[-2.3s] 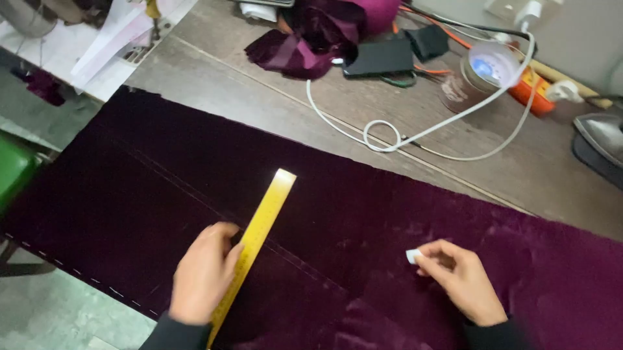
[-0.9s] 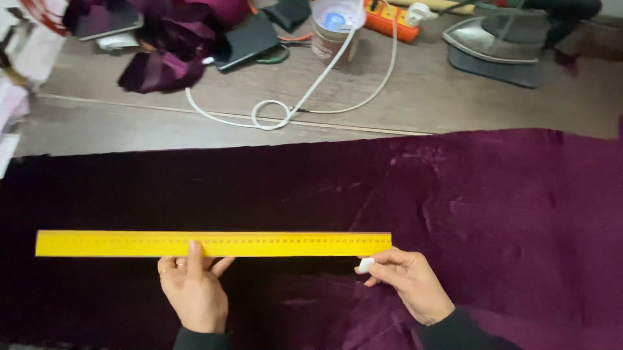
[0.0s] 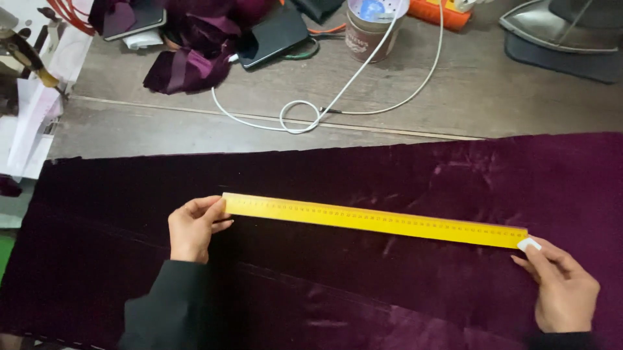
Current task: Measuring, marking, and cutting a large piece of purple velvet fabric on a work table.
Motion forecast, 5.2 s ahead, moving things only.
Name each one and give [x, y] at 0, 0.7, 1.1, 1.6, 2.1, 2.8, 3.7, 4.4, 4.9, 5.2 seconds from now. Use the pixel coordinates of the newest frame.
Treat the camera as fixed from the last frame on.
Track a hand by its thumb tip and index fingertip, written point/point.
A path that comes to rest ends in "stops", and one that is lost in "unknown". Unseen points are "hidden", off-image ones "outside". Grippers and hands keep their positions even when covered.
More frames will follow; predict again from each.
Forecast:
yellow ruler: [375, 221] [368, 218] [364, 216] [349, 217] [345, 216] [362, 217] [254, 202] [340, 212] stops
white tailor's chalk: [529, 244] [520, 250] [516, 249] [526, 252] [524, 248] [382, 197] [223, 182] [405, 203] [346, 196] [346, 197]
left hand: [221, 202]/[221, 201] [224, 194]/[222, 198] [222, 194]/[221, 198] [222, 196]/[217, 201] [217, 195]/[213, 200] [227, 206]/[228, 203] [275, 234]/[264, 206] [272, 233]/[268, 203] [375, 246]/[367, 222] [393, 254]/[385, 231]
right hand: [528, 247]/[533, 247] [521, 253]/[521, 249] [517, 251]/[518, 250] [529, 255]/[522, 250] [527, 251]/[519, 246] [384, 202]/[384, 195] [225, 184]/[226, 183] [407, 203]/[409, 202] [349, 195]/[349, 194] [348, 199]/[351, 199]

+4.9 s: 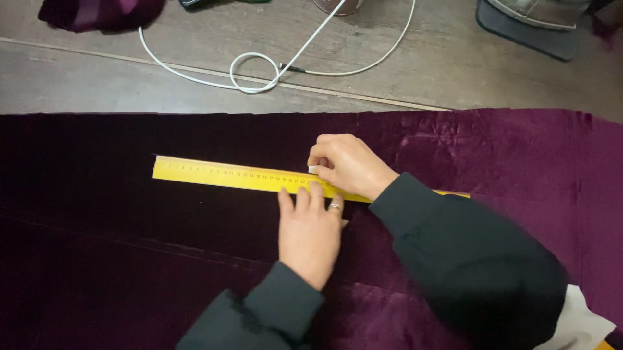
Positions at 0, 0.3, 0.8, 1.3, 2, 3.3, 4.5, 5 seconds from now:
yellow ruler: [304, 184] [302, 185] [308, 187] [332, 196] [332, 196] [143, 169] stops
white tailor's chalk: [313, 169] [313, 171] [397, 194] [484, 218] [481, 210] [313, 200] [307, 201] [309, 203]
left hand: [344, 224]/[337, 198] [362, 232]/[354, 208] [363, 233]/[364, 197] [199, 175]/[188, 169] [150, 185]/[154, 188] outside outside outside
right hand: [316, 169]/[316, 167] [316, 173]/[318, 173] [470, 196]/[468, 191] [488, 220]/[482, 217] [486, 215]/[486, 212] [318, 203]/[316, 204] [310, 203]/[309, 204] [313, 205]/[311, 205]

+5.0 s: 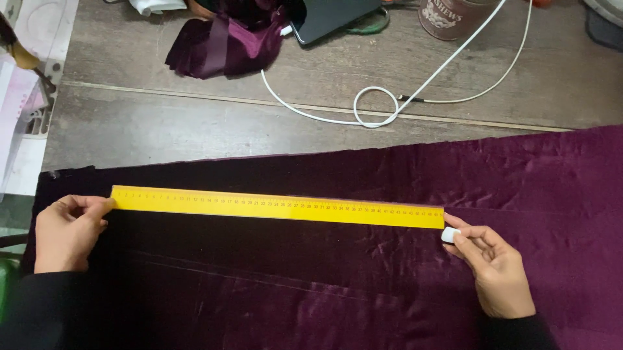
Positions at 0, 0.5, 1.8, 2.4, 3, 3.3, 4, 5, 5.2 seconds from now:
yellow ruler: [278, 207] [278, 207] [272, 206] [272, 204] [185, 192] [183, 191] [272, 202] [270, 162] [276, 155]
white tailor's chalk: [450, 235] [450, 235] [451, 235] [327, 187] [125, 175] [128, 173] [448, 210] [481, 205] [480, 204]
left hand: [109, 201]/[106, 203] [114, 198]/[107, 203] [130, 195]/[127, 196] [193, 204]/[136, 189] [203, 214]/[141, 195] [206, 215]/[141, 194] [215, 201]/[139, 183] [238, 162]/[231, 164] [246, 152]/[233, 156]
right hand: [457, 238]/[453, 238] [458, 238]/[454, 238] [457, 238]/[455, 238] [329, 191]/[327, 183] [116, 178]/[115, 177] [123, 174]/[120, 173] [447, 214]/[448, 211] [489, 207]/[487, 208] [489, 204]/[486, 204]

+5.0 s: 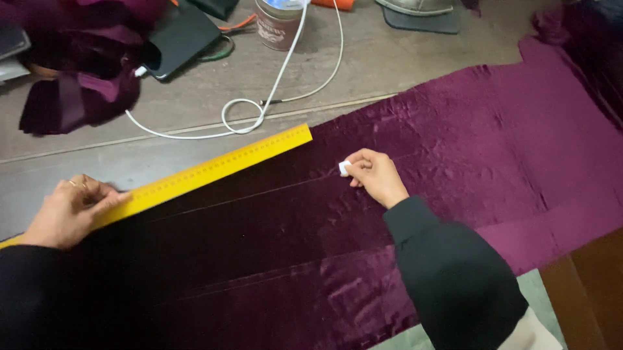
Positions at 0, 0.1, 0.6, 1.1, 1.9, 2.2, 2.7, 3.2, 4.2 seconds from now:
yellow ruler: [161, 191] [165, 183] [154, 157] [180, 154] stops
white tailor's chalk: [345, 168] [344, 168] [308, 124] stops
large purple velvet fabric: [326, 228] [326, 228] [326, 228] [326, 228] [353, 202] [358, 205] [364, 213] [395, 217] [433, 220]
left hand: [126, 200]/[121, 204] [132, 189]/[122, 197] [125, 160]/[110, 158] [117, 321]/[96, 289] [394, 338]/[390, 332] [391, 331]/[392, 329] [395, 329]/[394, 331] [428, 322]/[416, 291] [426, 304]/[414, 270]
right hand: [346, 168]/[346, 169] [346, 165]/[345, 166] [315, 126]/[315, 120] [496, 241]/[500, 215] [453, 323]/[448, 318] [446, 319]/[443, 317] [449, 315]/[447, 316] [450, 318]/[446, 293] [502, 285]/[497, 262]

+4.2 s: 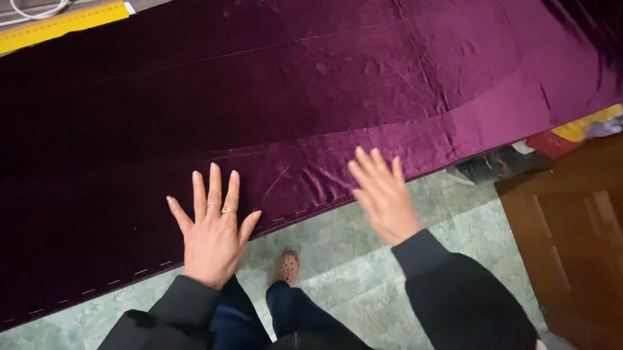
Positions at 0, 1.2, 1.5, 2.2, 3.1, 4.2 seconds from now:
left hand: [261, 214]/[238, 172] [332, 210]/[326, 207] [329, 189]/[324, 156] [220, 198]/[190, 162] [334, 178]/[315, 141] [385, 186]/[379, 172]
right hand: [357, 189]/[352, 163] [373, 192]/[369, 191] [367, 178]/[360, 155] [336, 193]/[332, 158] [441, 163]/[435, 137] [438, 160]/[434, 152]

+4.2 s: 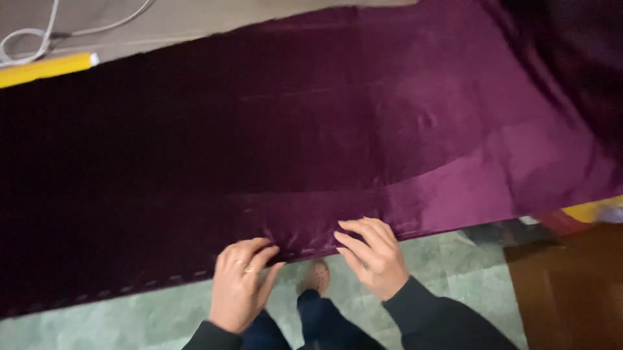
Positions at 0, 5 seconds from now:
large purple velvet fabric: [234, 156] [243, 90]
right hand: [341, 245]/[337, 236] outside

